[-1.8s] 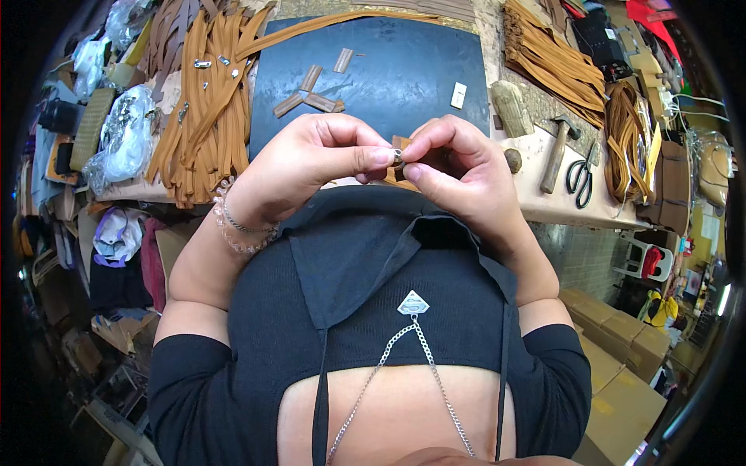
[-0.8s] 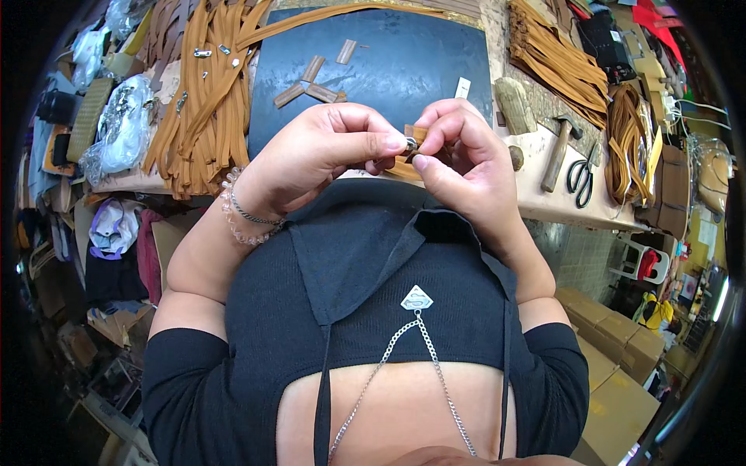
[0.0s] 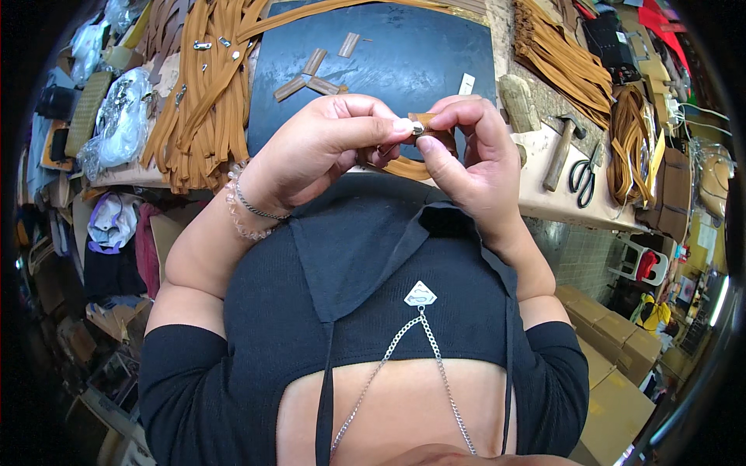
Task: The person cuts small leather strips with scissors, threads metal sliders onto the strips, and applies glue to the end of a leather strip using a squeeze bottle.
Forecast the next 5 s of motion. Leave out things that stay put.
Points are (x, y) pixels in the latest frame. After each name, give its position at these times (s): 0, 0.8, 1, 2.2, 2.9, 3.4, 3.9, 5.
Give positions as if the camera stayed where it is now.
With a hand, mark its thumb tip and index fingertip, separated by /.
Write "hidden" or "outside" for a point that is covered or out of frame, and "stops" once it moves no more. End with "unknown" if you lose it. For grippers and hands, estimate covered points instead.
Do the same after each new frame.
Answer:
tan zipper strip: (424, 149) (417, 166) (418, 168) (427, 134) (421, 138) (413, 134) (387, 143) (364, 152)
metal zipper slider: (417, 128) (427, 133) (424, 131) (418, 141) (407, 147) (404, 153) (414, 147) (419, 151)
left hand: (395, 124)/(398, 138) (406, 128)/(408, 143) (408, 133)/(407, 142) (406, 161)/(401, 148) (393, 159)/(387, 143) (396, 164)/(385, 148) (401, 160)/(400, 143) (396, 156)/(393, 148)
right hand: (422, 143)/(436, 129) (425, 149)/(440, 144) (427, 147)/(445, 116) (430, 153)/(457, 162) (421, 162)/(444, 148) (427, 170)/(435, 164) (430, 150)/(440, 120) (423, 164)/(426, 140)

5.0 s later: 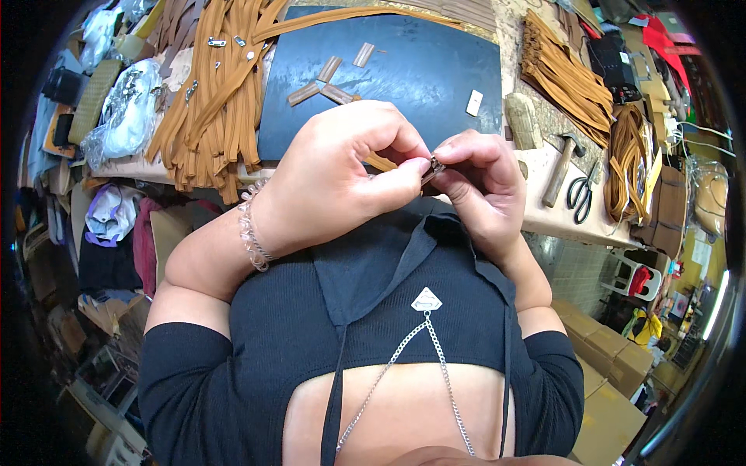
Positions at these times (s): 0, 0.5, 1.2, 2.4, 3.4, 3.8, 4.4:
tan zipper strip: (382, 163) (432, 182) (429, 176) (421, 187) (425, 174) (424, 179) (422, 180)
metal zipper slider: (435, 165) (443, 169) (447, 167) (429, 191) (430, 194) (429, 164) (428, 162)
left hand: (413, 169)/(410, 161) (423, 166)/(419, 162) (420, 146)/(425, 146) (418, 210)/(424, 178) (407, 200)/(416, 182) (413, 167)/(417, 162) (415, 170)/(422, 158)
right hand: (437, 178)/(443, 156) (440, 172)/(443, 159) (438, 180)/(460, 157) (441, 197)/(447, 185) (437, 199)/(446, 186) (434, 186)/(455, 146) (437, 178)/(440, 151)

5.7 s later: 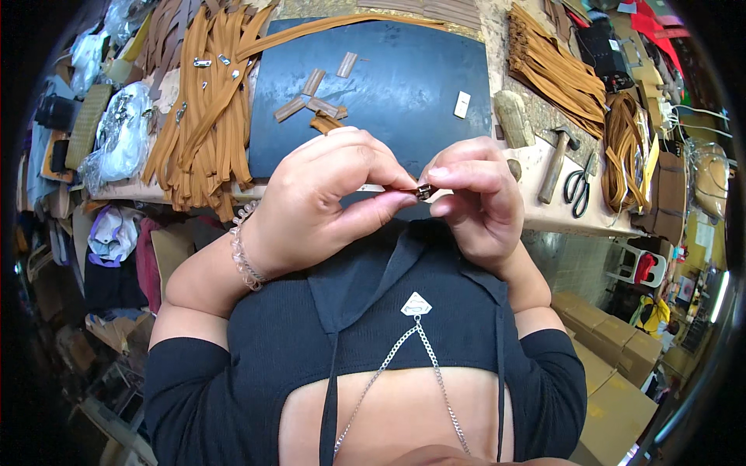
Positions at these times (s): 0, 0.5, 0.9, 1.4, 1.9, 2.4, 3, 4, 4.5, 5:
tan zipper strip: (330, 123) (409, 194) (414, 196) (414, 193) (418, 188) (413, 195) (379, 177) (286, 54) stops
metal zipper slider: (424, 191) (422, 182) (422, 181) (418, 174) (427, 172) (427, 178) (428, 163) (421, 131) (381, 112) (366, 125)
black scissors: (579, 185) (579, 185) (579, 185) (579, 185) (579, 185) (579, 185) (579, 185) (577, 182) (572, 181) (470, 194)
left hand: (397, 202)/(402, 186) (390, 193)/(390, 179) (398, 192)/(392, 181) (401, 182)/(398, 176) (403, 182)/(403, 175) (401, 180)/(399, 174) (404, 186)/(405, 162) (411, 134)/(415, 114) (379, 108)/(392, 111) (361, 128)/(370, 120)
right hand: (427, 194)/(430, 177) (425, 183)/(420, 167) (425, 183)/(421, 167) (423, 179)/(423, 165) (428, 176)/(433, 163) (429, 182)/(429, 166) (415, 180)/(419, 155) (579, 173)/(587, 170) (568, 184)/(572, 189) (489, 218)/(491, 191)

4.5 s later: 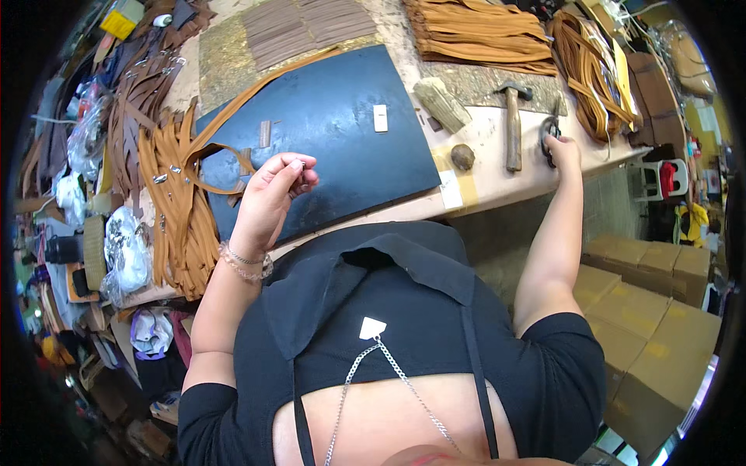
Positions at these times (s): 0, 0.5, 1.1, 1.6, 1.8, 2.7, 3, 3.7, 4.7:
metal zipper slider: (303, 167) (277, 195) (269, 217) (268, 224) (267, 229) (275, 251) (279, 270) (284, 280) (347, 198)
black scissors: (551, 132) (413, 206) (386, 215) (385, 216) (385, 214) (387, 250) (392, 260) (398, 262) (496, 148)
left hand: (299, 165)/(313, 161) (276, 198)/(281, 187) (276, 221)/(265, 210) (277, 228)/(262, 216) (277, 232)/(260, 221) (280, 255)/(275, 250) (290, 275)/(285, 265) (297, 288)/(293, 276) (339, 194)/(343, 196)
right hand: (546, 138)/(554, 140) (438, 224)/(431, 195) (417, 251)/(415, 203) (417, 256)/(416, 200) (414, 252)/(417, 191) (424, 288)/(418, 243) (437, 298)/(427, 252) (450, 298)/(437, 257) (366, 196)/(359, 177)

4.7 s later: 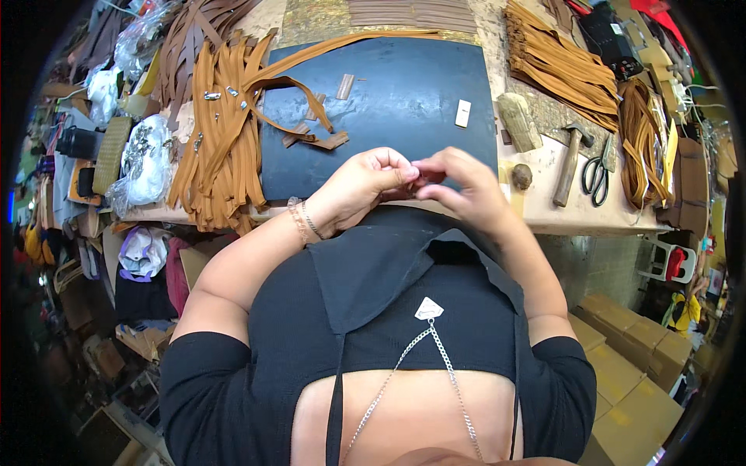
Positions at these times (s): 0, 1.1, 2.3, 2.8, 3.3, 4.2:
tan zipper strip: (289, 83) (464, 152) (561, 254) (418, 151) (421, 181) (419, 175)
metal zipper slider: (415, 177) (415, 128) (417, 130) (399, 193) (388, 184) (392, 170)
left hand: (407, 171)/(408, 175) (390, 89)/(392, 81) (408, 126)/(416, 119) (408, 171)/(414, 188) (395, 154)/(399, 182) (380, 175)/(384, 169)
right hand: (431, 182)/(431, 161) (563, 134)/(555, 103) (614, 187)/(610, 167) (418, 187)/(414, 164) (398, 191)/(409, 181) (428, 189)/(418, 179)

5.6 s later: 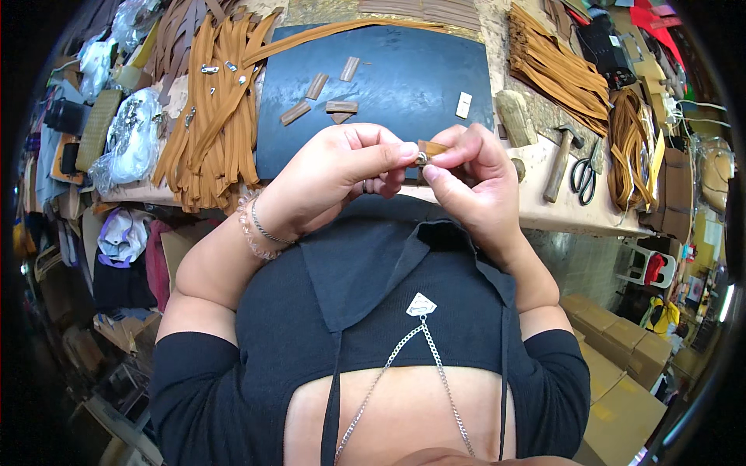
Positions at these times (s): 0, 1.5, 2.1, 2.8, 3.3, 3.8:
tan zipper strip: (436, 154) (432, 158) (436, 162) (446, 177) (429, 162) (427, 176)
metal zipper slider: (421, 158) (418, 165) (426, 175) (433, 189) (413, 165) (412, 181)
left hand: (407, 148)/(404, 165) (410, 162)/(413, 165) (415, 177)/(412, 174) (421, 198)/(426, 175) (407, 172)/(400, 170) (399, 195)/(393, 183)
right hand: (427, 175)/(440, 167) (428, 178)/(449, 157) (431, 182)/(450, 172) (434, 183)/(459, 172) (423, 185)/(448, 171) (426, 186)/(444, 189)

